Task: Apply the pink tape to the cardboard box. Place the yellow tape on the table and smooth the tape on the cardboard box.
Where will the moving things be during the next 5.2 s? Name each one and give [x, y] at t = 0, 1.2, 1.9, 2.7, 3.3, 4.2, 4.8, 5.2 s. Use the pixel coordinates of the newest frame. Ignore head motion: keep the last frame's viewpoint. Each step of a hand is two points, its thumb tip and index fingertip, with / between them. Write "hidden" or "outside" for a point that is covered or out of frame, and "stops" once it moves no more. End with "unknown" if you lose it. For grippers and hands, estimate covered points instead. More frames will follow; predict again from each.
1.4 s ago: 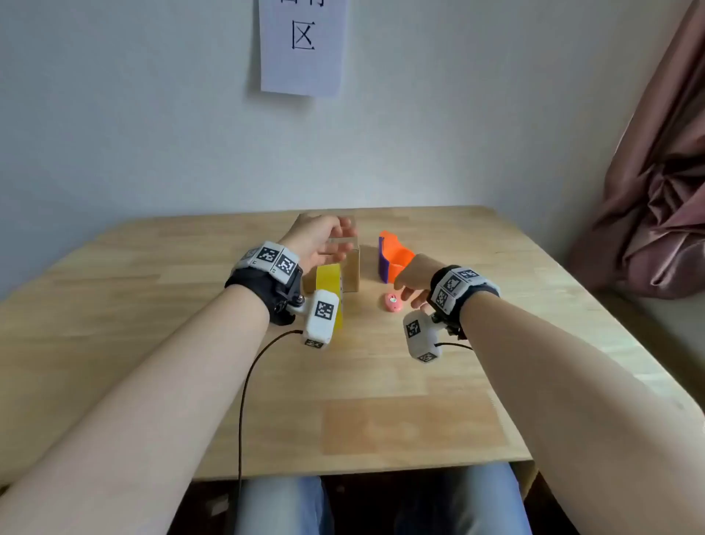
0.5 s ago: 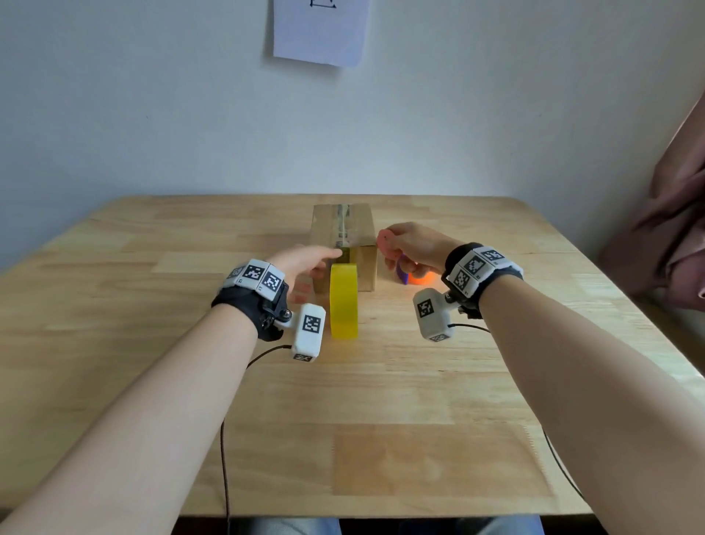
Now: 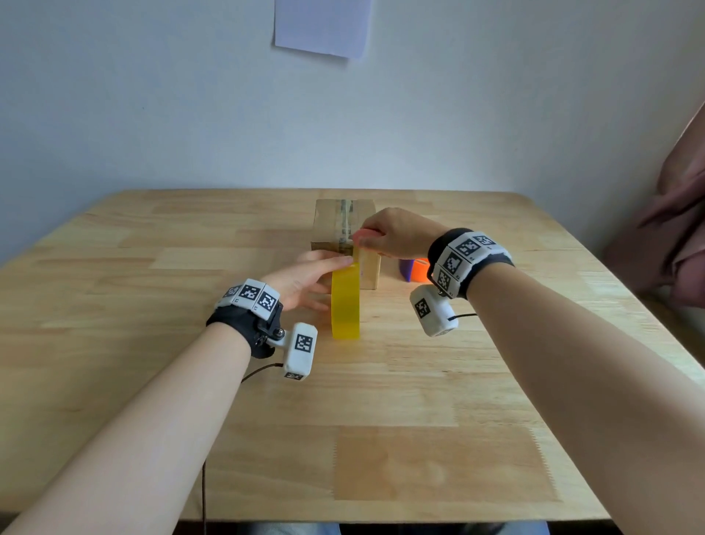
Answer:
yellow tape roll: [346, 301] [345, 307] [347, 308] [349, 308] [411, 290] [493, 298] stops
small pink oval cutter: [363, 235] [342, 257] [376, 263] [401, 307] stops
left hand: [358, 260]/[350, 265] [358, 277]/[350, 253] [357, 280]/[348, 251] [364, 279]/[345, 259] [346, 247]/[345, 258] [358, 255]/[352, 258] [346, 260]/[344, 267] [346, 264]/[345, 272]
right hand: [357, 237]/[363, 243] [344, 258]/[346, 258] [376, 266]/[379, 265] [368, 262]/[384, 302] [387, 263]/[406, 276] [428, 233]/[443, 251] [336, 240]/[338, 240] [331, 244]/[345, 245]

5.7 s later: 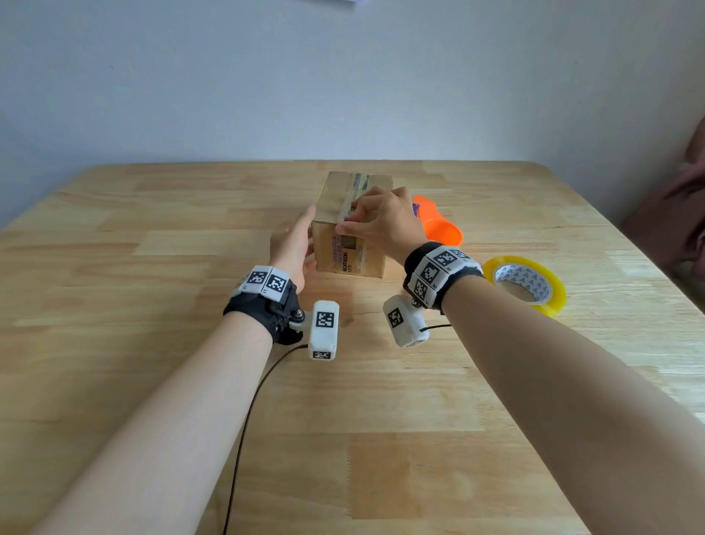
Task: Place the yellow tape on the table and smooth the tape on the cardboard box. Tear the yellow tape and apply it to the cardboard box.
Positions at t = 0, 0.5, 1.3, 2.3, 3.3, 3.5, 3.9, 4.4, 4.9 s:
yellow tape roll: [524, 285] [524, 285] [524, 285] [524, 285] [524, 285] [524, 285] [511, 290] [377, 287] [359, 262]
left hand: [313, 207]/[314, 222] [326, 212]/[322, 228] [326, 212]/[319, 230] [325, 210]/[321, 230] [324, 215]/[324, 245] [360, 233]/[358, 255] [403, 275]/[401, 276] [373, 247]/[378, 260] [363, 251]/[364, 248]
right hand: [337, 225]/[353, 227] [343, 255]/[360, 217] [355, 261]/[361, 216] [351, 265]/[359, 208] [422, 227]/[412, 220] [468, 277]/[482, 252] [495, 265]/[491, 235] [385, 251]/[383, 221] [365, 243]/[362, 227]

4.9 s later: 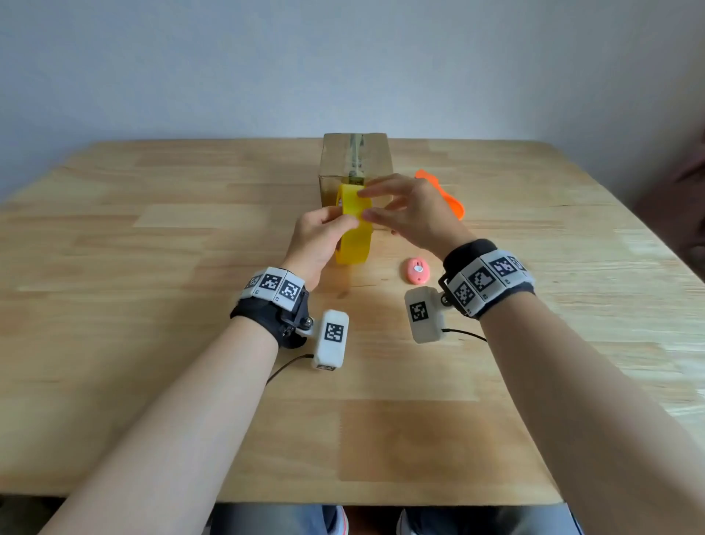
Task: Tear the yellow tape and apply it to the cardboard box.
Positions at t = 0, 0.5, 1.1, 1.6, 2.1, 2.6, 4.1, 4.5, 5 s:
yellow tape roll: [354, 225] [367, 217] [355, 225] [367, 224] stops
left hand: [360, 220]/[362, 218] [366, 239]/[377, 213] [368, 211]/[379, 217] [382, 227]/[385, 221] [381, 229]/[383, 223] [381, 225]/[385, 219] [380, 205]/[382, 215] [381, 195]/[376, 210] [387, 190]/[378, 212]
right hand: [362, 212]/[360, 196] [360, 222]/[366, 187] [375, 195]/[371, 192] [373, 204]/[371, 199] [373, 202]/[370, 197] [370, 199]/[365, 193] [384, 180]/[385, 188] [391, 181]/[389, 189] [395, 177]/[389, 185]

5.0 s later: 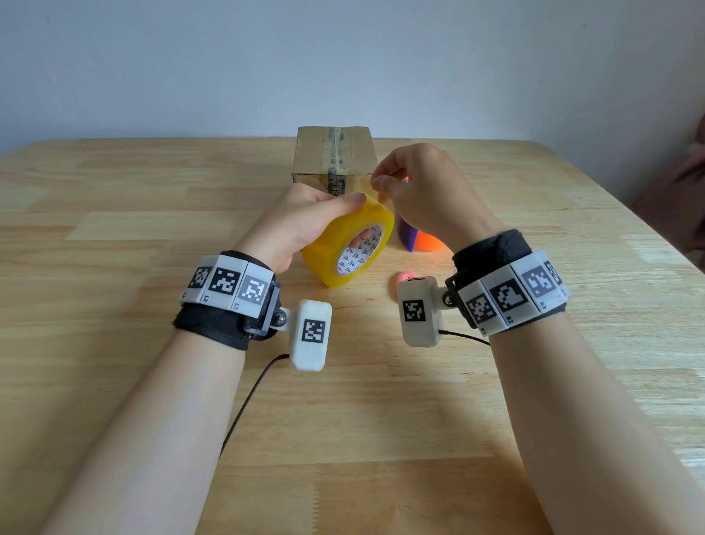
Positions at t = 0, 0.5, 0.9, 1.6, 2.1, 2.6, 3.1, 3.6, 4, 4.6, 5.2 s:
yellow tape roll: [348, 239] [352, 247] [350, 247] [355, 245] [356, 246] [366, 249] stops
left hand: [370, 193]/[360, 219] [370, 196]/[377, 191] [365, 195]/[373, 184] [375, 193]/[367, 192] [368, 186]/[371, 198] [348, 184]/[336, 177] [362, 187]/[361, 179] [359, 184]/[358, 183] [360, 189]/[358, 183] [358, 188]/[361, 185] [352, 185]/[356, 187]
right hand: [379, 177]/[373, 186] [370, 180]/[368, 177] [373, 188]/[376, 198] [370, 170]/[379, 177] [372, 162]/[373, 173] [374, 163]/[373, 177] [370, 163]/[368, 175] [366, 188]/[371, 188] [360, 192]/[360, 188] [361, 188]/[365, 195] [357, 182]/[366, 197]

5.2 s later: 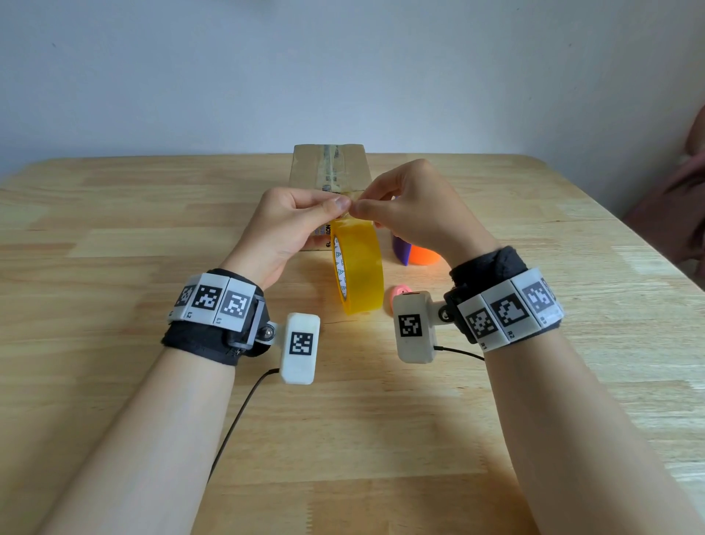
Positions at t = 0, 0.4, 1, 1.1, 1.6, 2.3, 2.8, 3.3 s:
yellow tape roll: [357, 265] [354, 264] [354, 265] [353, 264] [361, 265] [501, 244] [476, 279] [520, 263]
left hand: [344, 202]/[349, 204] [345, 199]/[349, 203] [362, 236]/[347, 228] [359, 241]/[349, 226] [362, 260]/[323, 230] [419, 197]/[409, 184] [324, 192]/[323, 178] [303, 186]/[288, 188]
right hand: [349, 200]/[358, 214] [351, 211]/[352, 213] [349, 203]/[360, 221] [350, 204]/[362, 220] [351, 221]/[378, 207] [470, 236]/[475, 196] [454, 249]/[453, 236] [357, 174]/[365, 183]

